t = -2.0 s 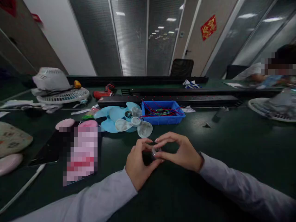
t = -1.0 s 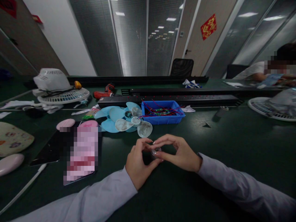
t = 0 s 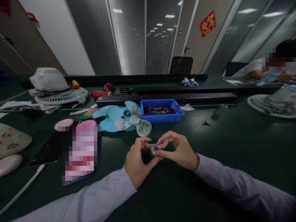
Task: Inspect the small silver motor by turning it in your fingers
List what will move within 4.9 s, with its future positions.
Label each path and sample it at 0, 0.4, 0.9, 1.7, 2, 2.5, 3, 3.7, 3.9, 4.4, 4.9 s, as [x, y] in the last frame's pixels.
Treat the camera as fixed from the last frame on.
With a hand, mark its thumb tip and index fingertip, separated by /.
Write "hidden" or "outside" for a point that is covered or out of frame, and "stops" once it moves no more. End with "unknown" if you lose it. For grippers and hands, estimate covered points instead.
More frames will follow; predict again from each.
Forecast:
right hand: [154, 155]/[159, 144] [155, 155]/[156, 145] [154, 155]/[155, 145] [155, 155]/[159, 144] [156, 154]/[157, 142] [158, 151]/[153, 144] [156, 151]/[164, 149] [185, 154]/[189, 150] [187, 159]/[187, 152] [172, 149]/[175, 146] [157, 149]/[159, 149]

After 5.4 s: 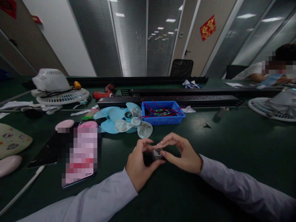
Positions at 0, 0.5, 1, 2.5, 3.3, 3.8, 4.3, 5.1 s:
right hand: [163, 153]/[160, 147] [167, 150]/[165, 146] [159, 153]/[160, 148] [160, 153]/[161, 150] [190, 164]/[188, 156] [168, 154]/[172, 149] [158, 153]/[162, 150] [158, 153]/[158, 152]

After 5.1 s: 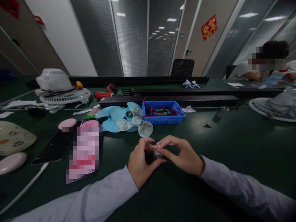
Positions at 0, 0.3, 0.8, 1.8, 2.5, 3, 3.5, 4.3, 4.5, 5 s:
right hand: [159, 151]/[159, 150] [157, 152]/[163, 150] [160, 151]/[162, 152] [190, 168]/[191, 163] [161, 151]/[164, 150] [159, 153]/[163, 148] [159, 154]/[162, 146] [158, 156]/[163, 144] [158, 155]/[159, 145] [158, 156]/[164, 146]

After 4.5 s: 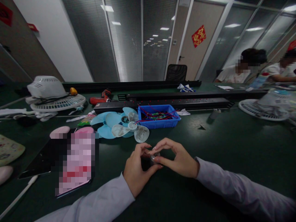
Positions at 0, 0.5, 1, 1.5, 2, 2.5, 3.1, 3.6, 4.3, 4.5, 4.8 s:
right hand: [154, 160]/[154, 151] [154, 161]/[160, 150] [155, 158]/[156, 154] [170, 157]/[178, 154] [186, 173]/[187, 168] [160, 154]/[163, 154] [157, 157]/[165, 160] [156, 160]/[165, 156] [156, 158]/[158, 153] [157, 157]/[159, 151] [158, 156]/[154, 152]

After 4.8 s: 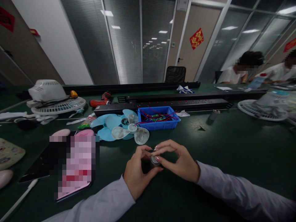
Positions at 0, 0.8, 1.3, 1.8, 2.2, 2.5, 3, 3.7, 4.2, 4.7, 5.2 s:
left hand: [159, 167]/[150, 150] [160, 168]/[152, 151] [160, 169]/[152, 151] [160, 168]/[152, 150] [161, 169]/[152, 151] [160, 168]/[151, 151] [160, 168]/[152, 151] [160, 170]/[156, 152] [159, 171]/[156, 151] [158, 168]/[159, 153] [154, 164]/[157, 150]
right hand: [158, 158]/[154, 154] [157, 161]/[156, 154] [155, 159]/[162, 155] [156, 159]/[156, 158] [155, 158]/[159, 157] [173, 153]/[180, 147] [192, 175]/[191, 167] [156, 159]/[158, 161] [160, 157]/[159, 161] [161, 160]/[160, 165] [155, 174]/[155, 151]

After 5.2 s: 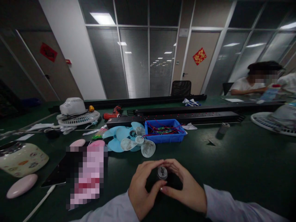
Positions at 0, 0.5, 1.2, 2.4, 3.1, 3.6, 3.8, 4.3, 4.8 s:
left hand: [161, 179]/[163, 163] [159, 179]/[156, 166] [161, 170]/[155, 165] [163, 169]/[159, 163] [164, 173]/[162, 157] [166, 173]/[165, 165] [164, 174]/[166, 167] [165, 177]/[161, 169] [163, 171]/[166, 170]
right hand: [161, 190]/[162, 164] [161, 187]/[156, 171] [161, 187]/[157, 172] [161, 186]/[159, 175] stops

